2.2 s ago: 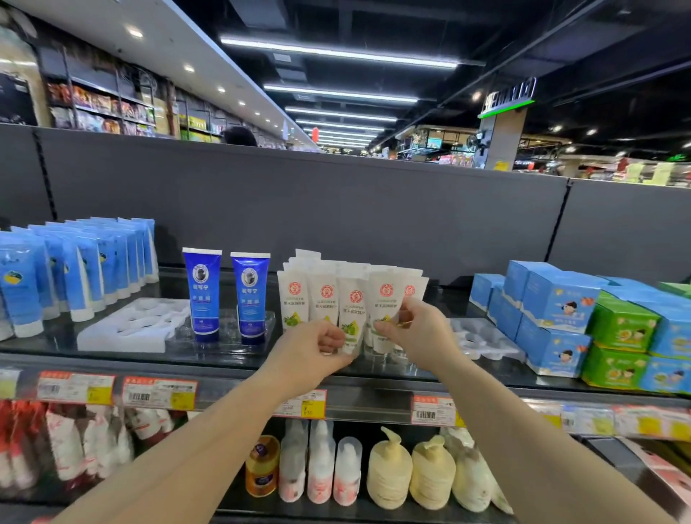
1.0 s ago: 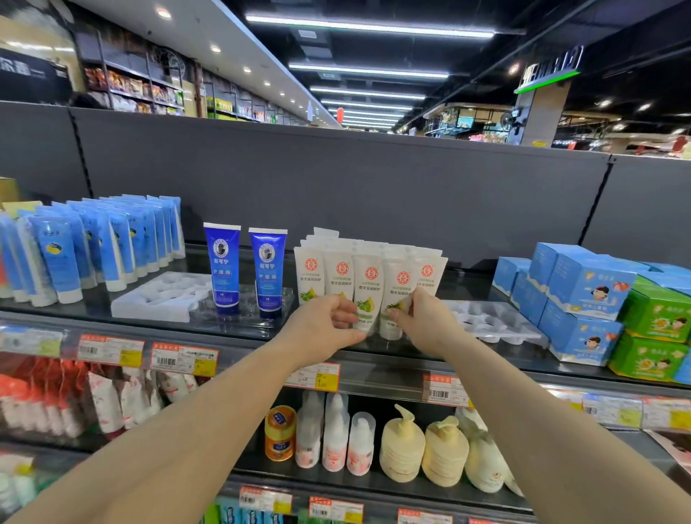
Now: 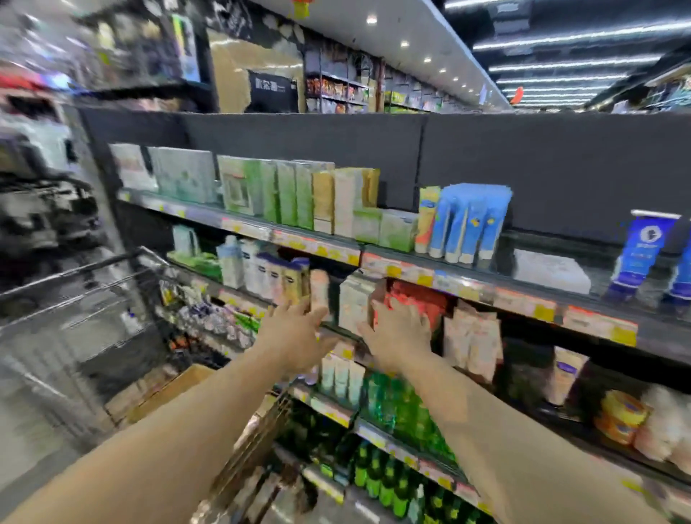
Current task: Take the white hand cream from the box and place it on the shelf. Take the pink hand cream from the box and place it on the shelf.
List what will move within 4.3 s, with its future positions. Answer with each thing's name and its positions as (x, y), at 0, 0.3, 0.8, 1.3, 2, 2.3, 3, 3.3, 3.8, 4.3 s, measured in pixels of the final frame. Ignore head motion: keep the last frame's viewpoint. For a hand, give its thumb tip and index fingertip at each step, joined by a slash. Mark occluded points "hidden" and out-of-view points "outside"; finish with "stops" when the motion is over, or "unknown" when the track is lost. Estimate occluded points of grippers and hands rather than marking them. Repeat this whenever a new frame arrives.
white hand cream tube: hidden hidden (249, 417) (249, 417) (249, 417) (244, 416) (212, 399) (194, 396) (171, 398) (169, 394)
left hand: (339, 335)/(327, 304) (215, 333)/(203, 307) (180, 318)/(169, 303) (169, 358)/(172, 348) (180, 394)/(186, 388) (187, 406)/(195, 399) (205, 402)/(206, 409) (197, 399)/(195, 403) (176, 402)/(173, 404) (174, 399)/(172, 396)
right hand: (358, 318)/(372, 303) (227, 323)/(245, 308) (186, 316)/(201, 307) (193, 365)/(205, 366) (230, 420)/(238, 421) (241, 414)/(253, 413) (202, 408)/(213, 400) (211, 422)/(216, 419) (196, 451)/(205, 456) (182, 421)/(190, 424)

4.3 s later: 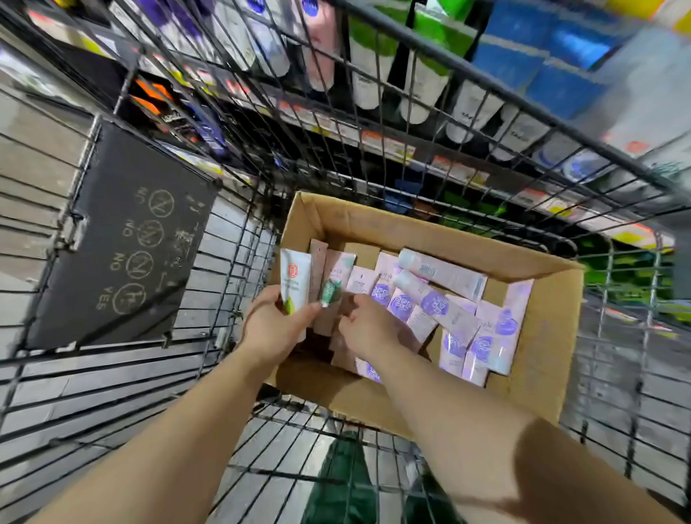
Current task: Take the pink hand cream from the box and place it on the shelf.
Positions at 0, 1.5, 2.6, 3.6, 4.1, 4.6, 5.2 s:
white hand cream tube: (294, 287) (266, 264) (450, 187) hidden hidden hidden hidden
pink hand cream tube with green label: (333, 288) (327, 296) (501, 223) hidden hidden hidden hidden
left hand: (318, 301)/(302, 291) (297, 275)/(271, 271) (489, 232)/(440, 222) unknown
right hand: (342, 316)/(348, 306) (336, 305)/(340, 290) (529, 197)/(509, 212) unknown

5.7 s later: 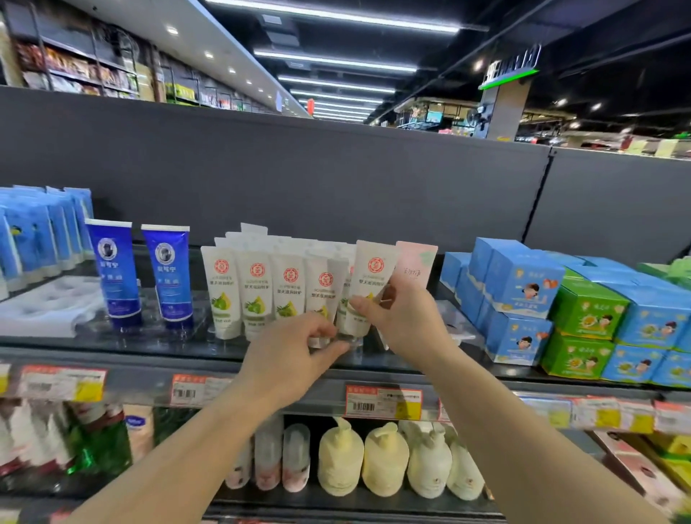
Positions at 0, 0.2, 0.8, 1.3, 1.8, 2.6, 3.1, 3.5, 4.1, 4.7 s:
white hand cream tube: (366, 288) (353, 297) (353, 302) (353, 303) (344, 306) stops
left hand: (350, 339)/(339, 329) (336, 352)/(331, 343) (336, 360)/(332, 343) (323, 357)/(320, 336) outside unknown
right hand: (351, 295)/(357, 281) (341, 303)/(354, 294) (341, 311)/(357, 306) (348, 315)/(355, 314) (37, 430)/(95, 382) unknown

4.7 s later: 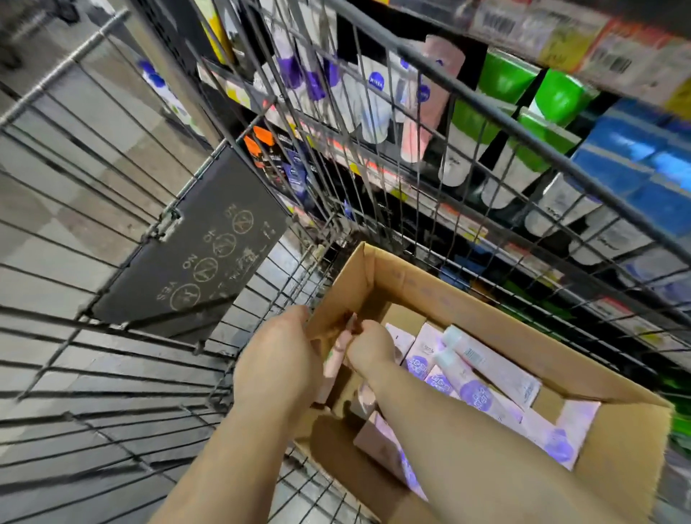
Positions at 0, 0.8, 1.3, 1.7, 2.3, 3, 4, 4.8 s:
pink hand cream tube with green label: (337, 358) (335, 307) (328, 302) (399, 303) hidden hidden hidden hidden
pink hand cream tube with green label: (395, 346) (379, 369) (367, 352) (448, 351) hidden hidden hidden hidden
left hand: (308, 329)/(306, 306) (343, 353)/(328, 336) (337, 346)/(311, 324) (415, 368)/(392, 341) unknown
right hand: (349, 333)/(350, 340) (374, 367)/(386, 353) (374, 382)/(401, 346) (449, 391)/(437, 361) unknown

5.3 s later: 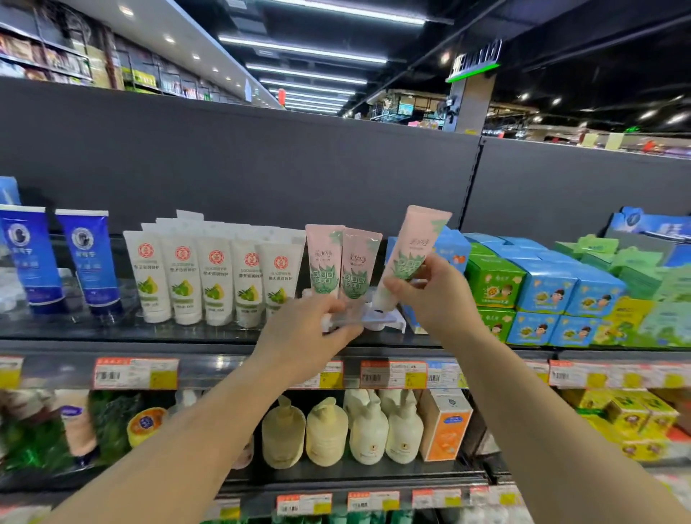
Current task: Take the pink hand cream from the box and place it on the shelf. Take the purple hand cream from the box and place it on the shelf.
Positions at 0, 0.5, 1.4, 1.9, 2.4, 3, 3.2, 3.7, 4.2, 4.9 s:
pink hand cream tube with green label: (409, 259) (387, 273) (383, 279) (374, 281) stops
left hand: (365, 323)/(351, 302) (346, 348)/(340, 306) (339, 337)/(327, 301) outside unknown
right hand: (384, 275)/(393, 262) (369, 287)/(384, 275) (373, 293)/(382, 293) (33, 468)/(134, 380) unknown

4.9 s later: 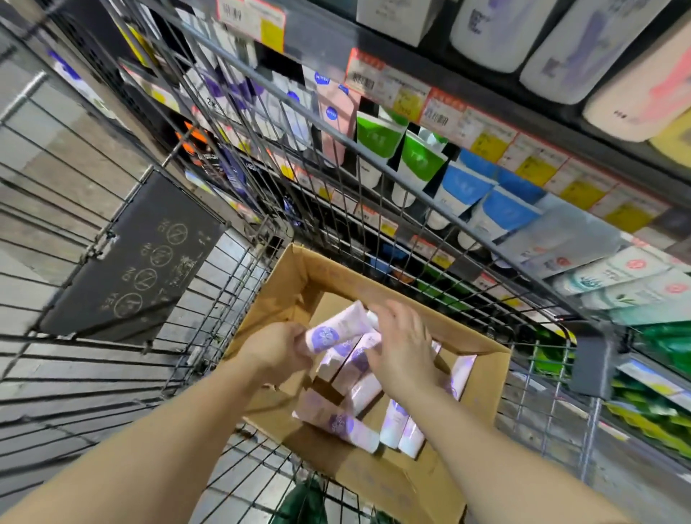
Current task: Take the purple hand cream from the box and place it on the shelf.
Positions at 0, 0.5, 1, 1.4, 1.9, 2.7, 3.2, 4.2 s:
hand cream tube with purple label: (335, 330) (306, 332) (387, 268) outside hidden hidden hidden hidden
hand cream tube with purple label: (337, 421) (342, 411) (456, 332) outside hidden hidden hidden hidden
left hand: (315, 360)/(311, 347) (292, 367)/(278, 347) (378, 350)/(367, 344) outside unknown
right hand: (373, 349)/(369, 309) (352, 431)/(360, 417) (439, 385)/(462, 397) outside unknown

